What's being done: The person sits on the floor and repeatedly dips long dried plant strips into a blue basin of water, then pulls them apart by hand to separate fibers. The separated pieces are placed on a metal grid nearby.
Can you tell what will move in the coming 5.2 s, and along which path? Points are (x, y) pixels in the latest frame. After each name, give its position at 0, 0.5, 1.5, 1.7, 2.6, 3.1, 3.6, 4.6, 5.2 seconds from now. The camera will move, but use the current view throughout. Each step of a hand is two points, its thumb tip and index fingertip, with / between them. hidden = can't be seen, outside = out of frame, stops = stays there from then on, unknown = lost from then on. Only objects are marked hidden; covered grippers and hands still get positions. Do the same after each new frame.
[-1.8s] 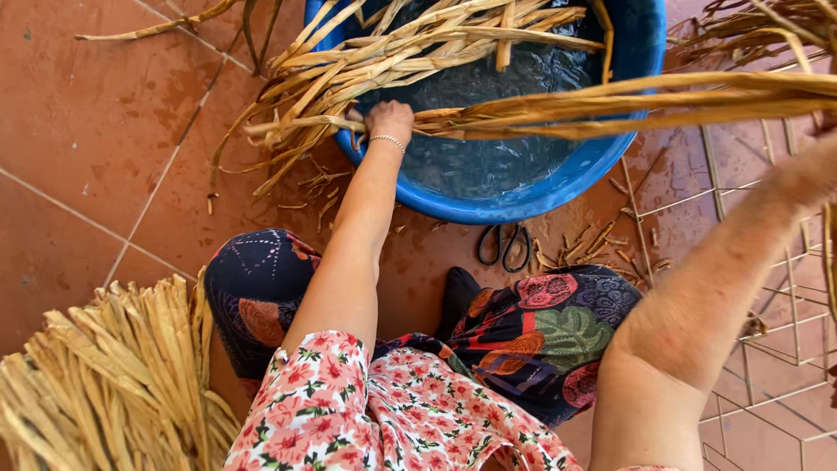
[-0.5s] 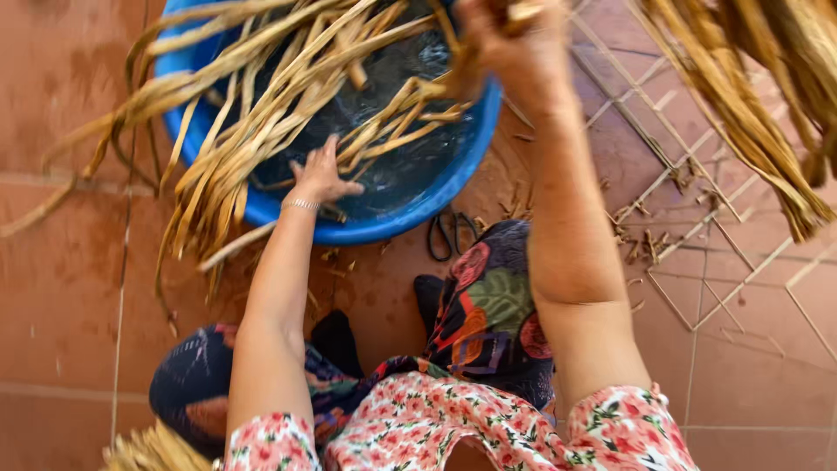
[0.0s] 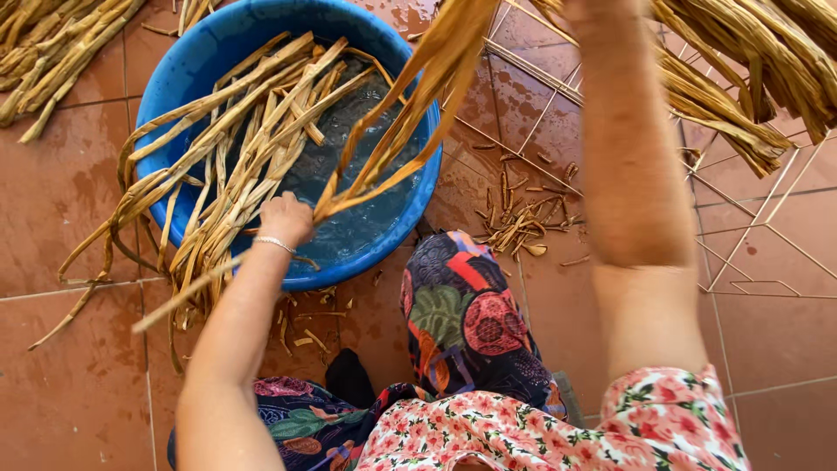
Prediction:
bunch of dried plant strips: (532, 74) (694, 20) (649, 41) hidden hidden hidden hidden hidden hidden
bunch of dried plant strips: hidden hidden hidden hidden (340, 197) (321, 161) (278, 133) (386, 155) (358, 200)

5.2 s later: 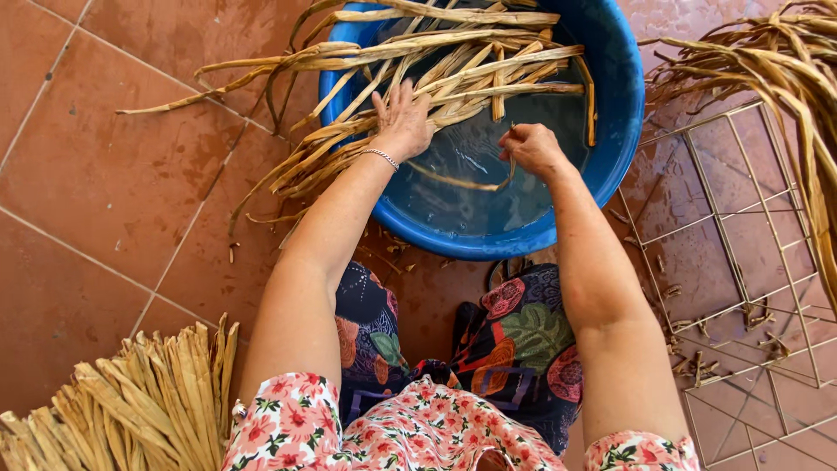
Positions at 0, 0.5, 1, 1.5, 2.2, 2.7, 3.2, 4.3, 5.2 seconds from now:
bunch of dried plant strips: (477, 184) (495, 193) (491, 149) (482, 112) (467, 103) (487, 97) (553, 139) (545, 163) (537, 126)
left hand: (432, 123)/(428, 100) (422, 114)/(421, 100) (447, 167)/(448, 167) (431, 129)/(426, 108) (479, 85)/(483, 82) (502, 106)/(493, 107) (503, 175)/(490, 176) (450, 132)/(458, 120) (452, 154)/(451, 146)
right hand: (505, 131)/(499, 134) (538, 102)/(534, 108) (539, 86)/(521, 92) (543, 64)/(552, 52) (486, 65)/(470, 60) (542, 55)/(522, 63) (673, 69)/(659, 74) (597, 99)/(608, 80) (613, 58)/(605, 58)

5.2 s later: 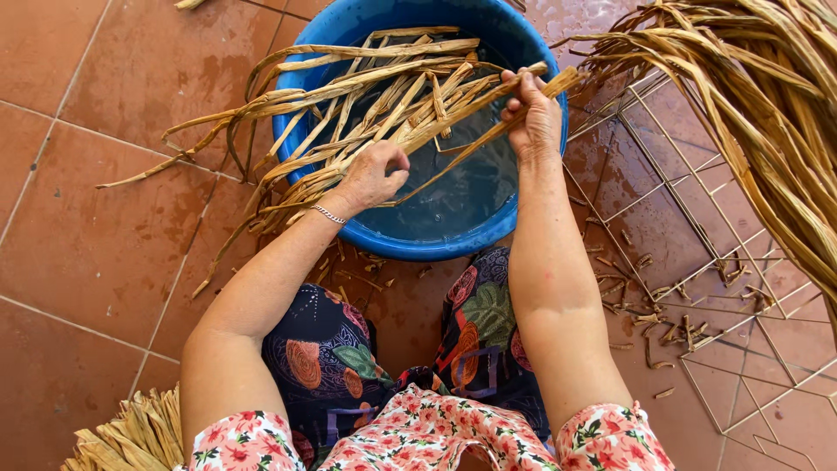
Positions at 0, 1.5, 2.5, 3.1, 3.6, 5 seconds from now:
bunch of dried plant strips: (477, 131) (469, 112) (505, 162) (497, 188) (479, 161) (477, 146)
left hand: (406, 169)/(404, 163) (460, 133)/(451, 139) (434, 211)/(425, 209) (341, 228)/(333, 232) (409, 184)/(414, 177) (450, 109)/(447, 104)
right hand: (526, 60)/(521, 61) (489, 64)/(475, 79) (625, 84)/(611, 84) (719, 121)/(701, 116) (531, 77)/(519, 89) (466, 91)/(469, 84)

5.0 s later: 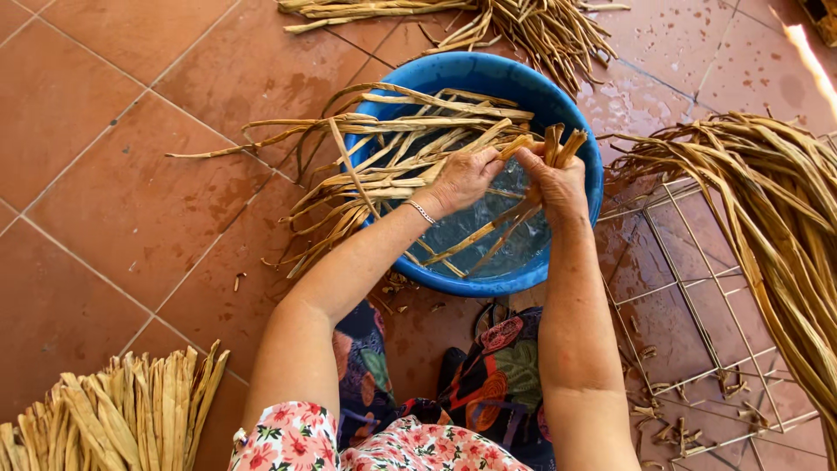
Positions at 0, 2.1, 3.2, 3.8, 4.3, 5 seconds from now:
bunch of dried plant strips: (517, 203) (548, 226) (511, 213) (498, 169) (492, 166) (503, 167)
left hand: (500, 165)/(497, 161) (404, 243)/(397, 242) (450, 203)/(455, 194) (482, 150)/(484, 149) (483, 147)/(487, 152) (500, 158)/(492, 155)

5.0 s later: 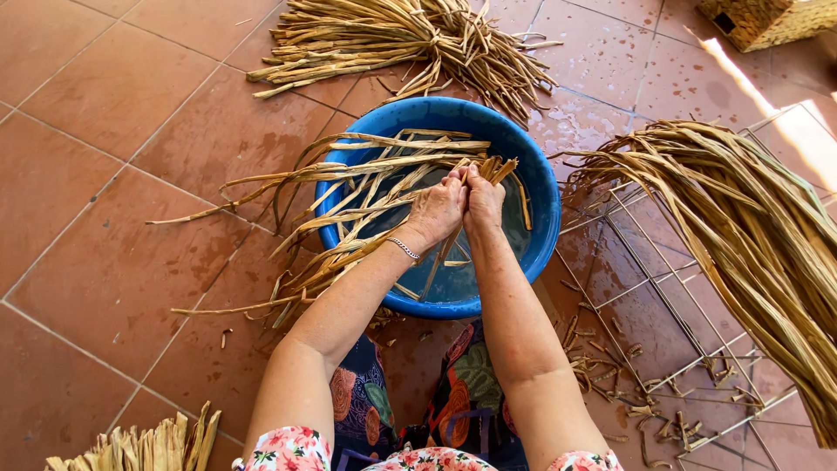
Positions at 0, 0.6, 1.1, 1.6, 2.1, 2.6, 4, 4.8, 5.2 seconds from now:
bunch of dried plant strips: (468, 194) (504, 217) (505, 243) (516, 248) (498, 244) (478, 233) (478, 231) (475, 243) (479, 245)
thick dried plant strip: hidden hidden hidden (433, 194) (433, 194) (455, 181) (428, 184) (429, 187) (421, 183)
left hand: (464, 186)/(456, 184) (474, 237)/(465, 238) (446, 275)/(439, 275) (376, 277)/(376, 277) (429, 211)/(423, 209) (426, 197)/(431, 198) (409, 191)/(410, 182) (421, 191)/(421, 205) (411, 176)/(406, 172)
right hand: (470, 162)/(462, 168) (557, 170)/(551, 175) (614, 189)/(604, 189) (663, 187)/(648, 191) (491, 186)/(500, 184) (493, 169)/(491, 172) (487, 163)/(491, 143) (458, 180)/(461, 182) (447, 195)/(447, 192)

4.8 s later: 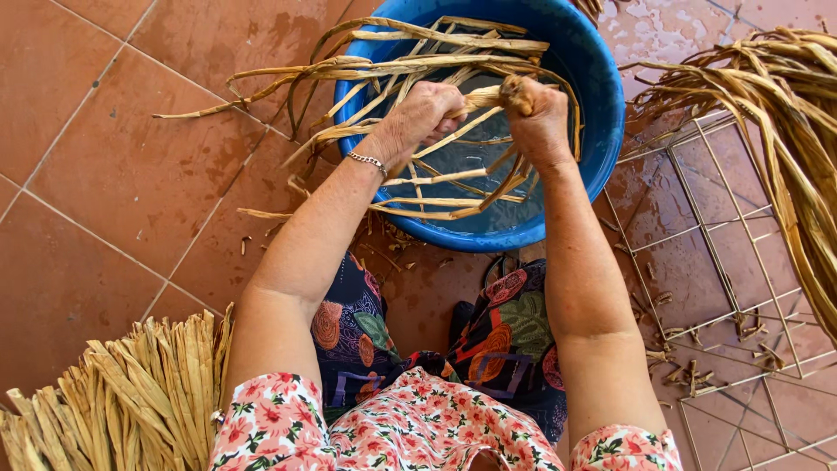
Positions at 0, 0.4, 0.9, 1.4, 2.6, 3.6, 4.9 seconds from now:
bunch of dried plant strips: (513, 170) (517, 173) (522, 168) (506, 173) (520, 169) (523, 172) (534, 158)
thick dried plant strip: (473, 99) (466, 94) (482, 106) (475, 106) (458, 100) (468, 101) (457, 60)
left hand: (458, 103)/(456, 119) (449, 83)/(443, 77) (473, 111)/(477, 95) (488, 113)/(482, 100) (442, 101)/(450, 72) (453, 89)/(449, 84) (436, 69)/(442, 61)
right hand: (504, 92)/(507, 94) (489, 110)/(489, 107) (494, 106)/(498, 104) (485, 107)/(486, 104) (489, 115)/(488, 99) (488, 111)/(490, 108) (544, 62)/(538, 71)

